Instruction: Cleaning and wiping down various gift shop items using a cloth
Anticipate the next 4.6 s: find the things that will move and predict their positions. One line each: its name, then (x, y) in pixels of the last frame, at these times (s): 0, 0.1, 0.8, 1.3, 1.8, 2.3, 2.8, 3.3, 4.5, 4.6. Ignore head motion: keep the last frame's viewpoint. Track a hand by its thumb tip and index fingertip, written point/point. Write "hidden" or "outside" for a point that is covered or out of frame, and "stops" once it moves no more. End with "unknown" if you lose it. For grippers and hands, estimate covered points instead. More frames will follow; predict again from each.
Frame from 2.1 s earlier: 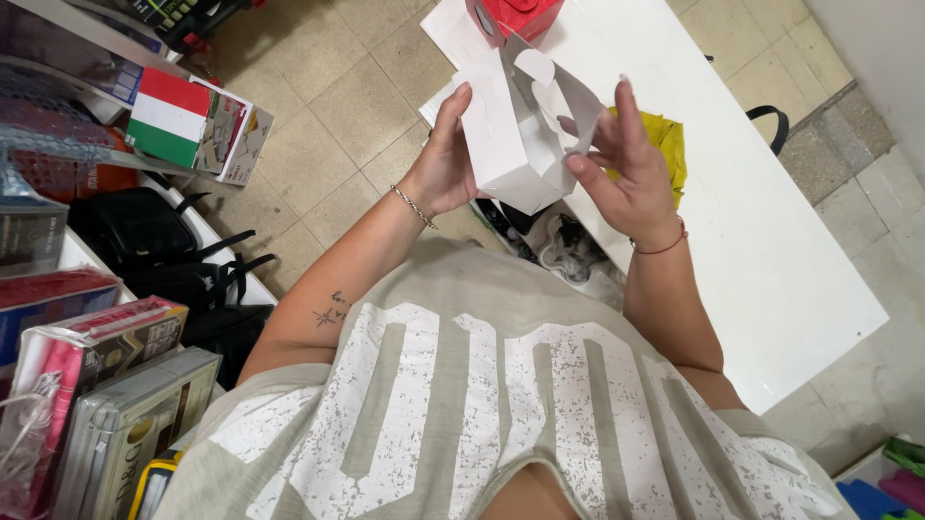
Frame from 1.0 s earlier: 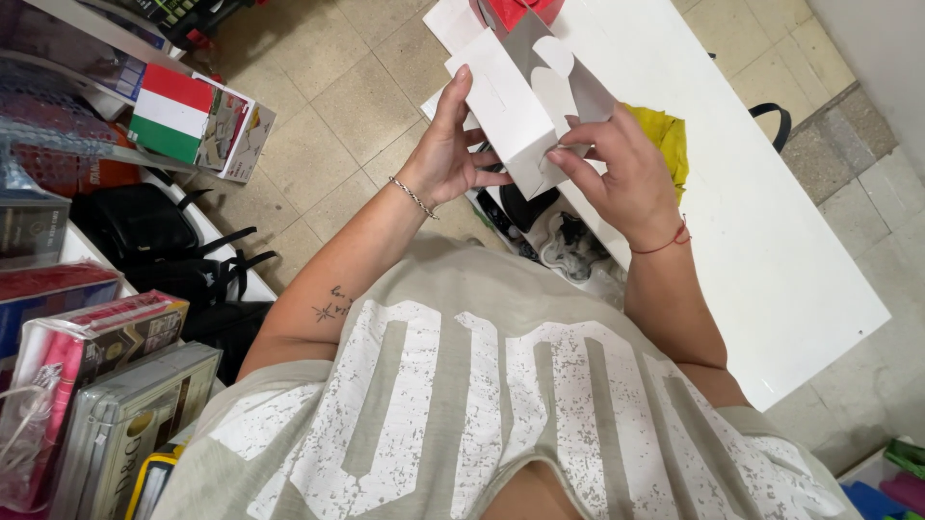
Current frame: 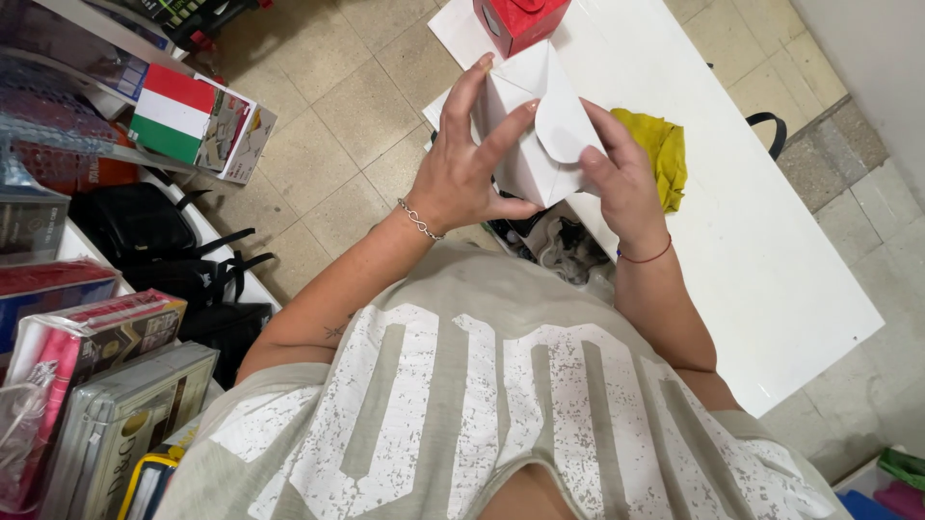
white gift box with heart window: (541, 123) (542, 130) (547, 126) (505, 112) (515, 106) (543, 142) (537, 177) (518, 170) (519, 155) (516, 156)
left hand: (548, 200)/(531, 110) (555, 197)/(540, 114) (546, 198)/(536, 111) (465, 93)/(484, 93) (466, 87)/(502, 85) (516, 176)/(495, 97) (521, 202)/(523, 119) (518, 179)/(507, 109) (515, 174)/(507, 90) (514, 169)/(505, 96)
right hand: (584, 150)/(577, 103) (565, 149)/(570, 103) (584, 135)/(583, 100) (582, 173)/(561, 121) (505, 184)/(571, 110) (553, 199)/(591, 113) (577, 151)/(577, 134) (537, 162)/(542, 142) (560, 143)/(563, 134) (552, 150)/(554, 143)

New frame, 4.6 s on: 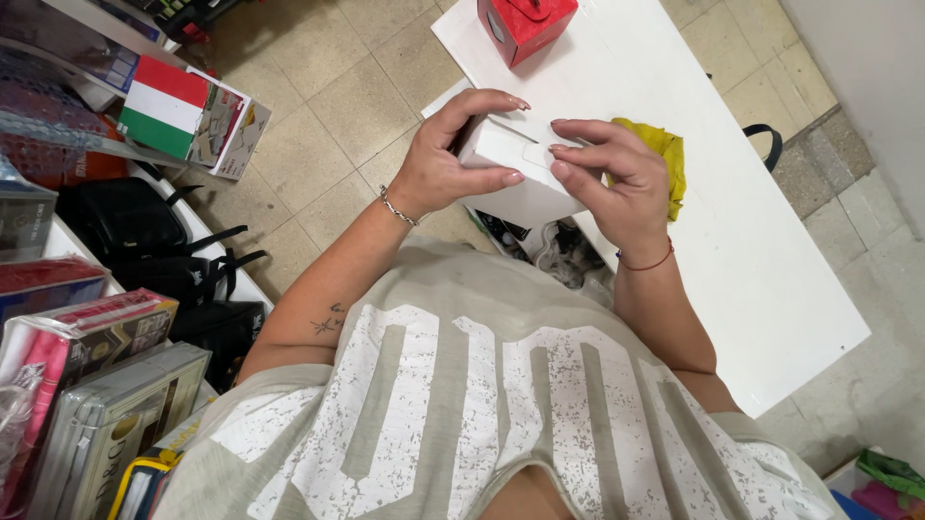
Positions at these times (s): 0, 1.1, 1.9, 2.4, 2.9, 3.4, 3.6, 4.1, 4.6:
white gift box with heart window: (523, 165) (530, 163) (518, 165) (523, 164) (532, 145) (537, 147) (533, 141) (563, 96) (582, 114)
left hand: (521, 178)/(514, 105) (528, 187)/(519, 96) (518, 179)/(506, 111) (519, 176)/(503, 122) (539, 172)/(533, 120) (535, 168)/(530, 139) (536, 173)/(500, 109) (493, 108)/(484, 82) (512, 133)/(493, 126)
right hand: (559, 159)/(562, 152) (565, 155)/(564, 143) (554, 176)/(553, 141) (534, 193)/(548, 147) (534, 174)/(562, 128) (530, 174)/(558, 132) (536, 173)/(556, 138) (588, 189)/(619, 122) (586, 140)/(633, 136)

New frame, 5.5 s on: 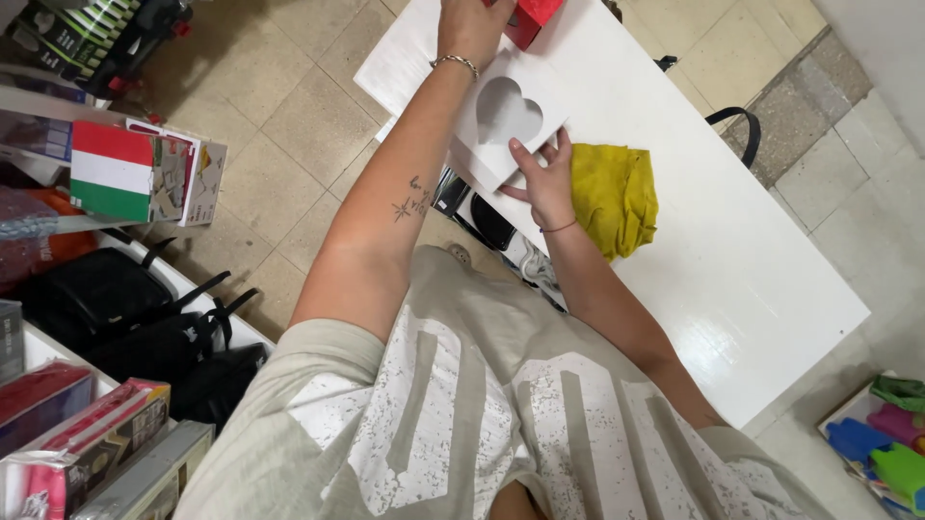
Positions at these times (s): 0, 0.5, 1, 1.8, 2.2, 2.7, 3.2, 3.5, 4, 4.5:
white gift box with heart window: (509, 118) (469, 82) (494, 127) stops
long black incense holder: (449, 191) (449, 191) (449, 191) (448, 182) (440, 184) (382, 213) (467, 238) (555, 221) (553, 199) (556, 205)
left hand: outside (344, 137)/(334, 121) (333, 214)/(334, 209) (393, 220)/(394, 222) (384, 223)/(388, 224) (362, 209)/(370, 206) (435, 272)/(444, 251) (502, 267)/(506, 252) (485, 230)/(485, 219) (483, 213)/(475, 205)
right hand: (515, 142)/(561, 127) (487, 134)/(495, 114) (410, 233)/(408, 226) (448, 207)/(450, 207) (434, 209)/(451, 213) (404, 270)/(408, 266) (468, 296)/(473, 292) (533, 269)/(539, 266) (519, 270)/(525, 257) (587, 212)/(613, 183)

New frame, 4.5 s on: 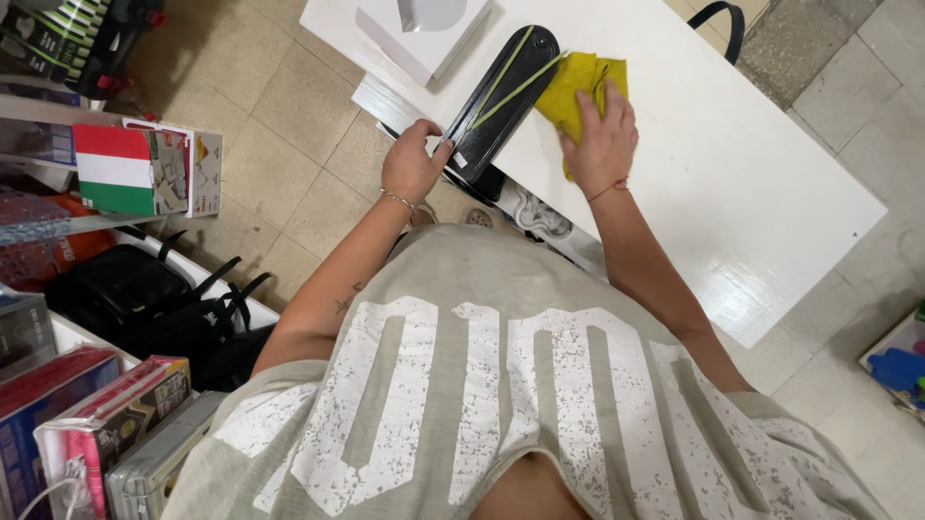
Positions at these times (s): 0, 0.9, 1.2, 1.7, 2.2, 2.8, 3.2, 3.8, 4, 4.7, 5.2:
long black incense holder: (500, 104) (517, 105) (517, 105) (517, 105) (508, 112) (534, 106) (537, 95) (549, 71) (554, 77) (563, 99) (552, 125)
pair of green incense sticks: (507, 90) (541, 81) (592, 122) (559, 167) stops
yellow cloth: (581, 95) (662, 67) (677, 83) (675, 107) (610, 77) (636, 39) (579, 86) (580, 91) (623, 77) (683, 88) (667, 151)
left hand: (447, 142)/(439, 136) (487, 117)/(488, 109) (545, 166)/(537, 157) (415, 124)/(405, 124) (441, 129)/(449, 125) (451, 123)/(462, 112) (451, 114)/(462, 97) (440, 106)/(452, 88) (446, 107)/(460, 91) (446, 102)/(462, 90) (416, 95)/(444, 87)
right hand: (559, 130)/(582, 92) (664, 107)/(679, 68) (673, 120)/(694, 89) (684, 126)/(697, 108) (626, 92)/(611, 55) (647, 68)/(630, 23) (591, 93)/(571, 76) (604, 109)/(571, 90) (639, 101)/(618, 66) (703, 73)/(721, 42) (652, 136)/(671, 103)

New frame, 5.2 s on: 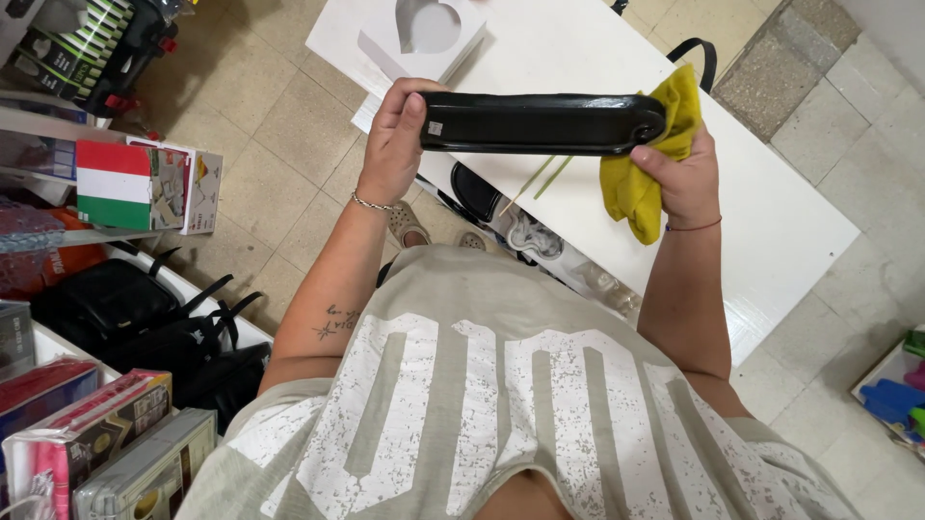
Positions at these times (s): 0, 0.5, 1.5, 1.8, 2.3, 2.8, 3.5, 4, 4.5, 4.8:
long black incense holder: (542, 123) (529, 108) (465, 107) (498, 161) (494, 159) (491, 154) (491, 161) (435, 113) (471, 68) (439, 81)
yellow cloth: (650, 162) (625, 162) (502, 144) (522, 95) (519, 71) (518, 113) (534, 73) (523, 201) (474, 119) (491, 192)
left hand: (416, 98)/(443, 94) (382, 83)/(417, 59) (406, 76)/(492, 76) (480, 118)/(508, 96) (475, 114)/(512, 103) (441, 114)/(483, 101) (460, 128)/(521, 151) (360, 69)/(472, 85) (413, 62)/(495, 63) (359, 37)/(478, 52)
right hand: (636, 149)/(653, 119) (633, 126)/(642, 102) (531, 164)/(495, 140) (533, 97)/(515, 87) (542, 84)/(518, 66) (528, 116)/(512, 105) (544, 76)/(541, 69) (507, 199)/(505, 185) (471, 147)/(449, 114) (477, 207)/(461, 200)

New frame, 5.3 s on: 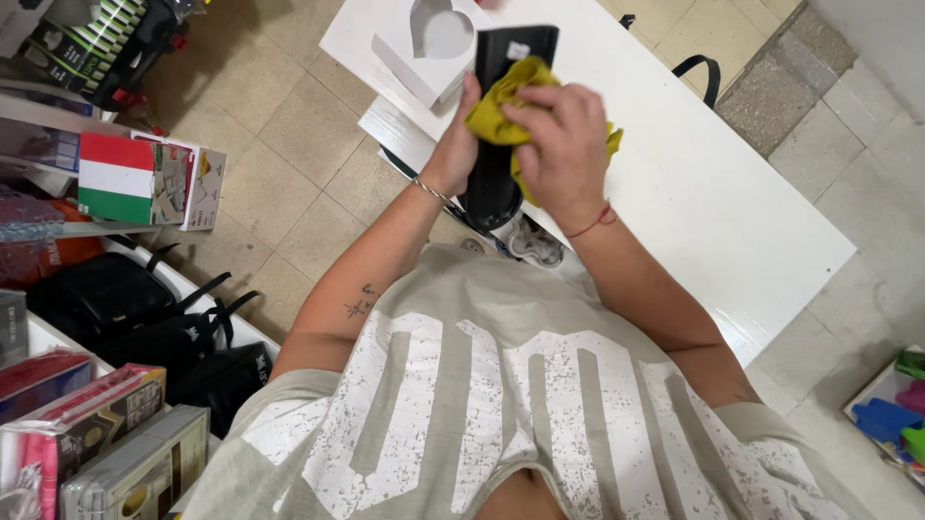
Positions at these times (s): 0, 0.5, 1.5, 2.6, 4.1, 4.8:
long black incense holder: (497, 147) (468, 81) (452, 73) (540, 140) (523, 116) (495, 95)
yellow cloth: (515, 107) (530, 152) (519, 156) (615, 102) (619, 139) (634, 154)
left hand: (463, 77)/(483, 67) (391, 15)/(500, 23) (359, 15)/(474, 7) (527, 155)/(562, 146) (454, 148)/(456, 143) (449, 148)/(455, 182)
right hand: (532, 127)/(511, 110) (539, 159)/(510, 145) (537, 169)/(502, 158) (633, 68)/(640, 48) (628, 106)/(639, 106) (638, 126)/(652, 119)

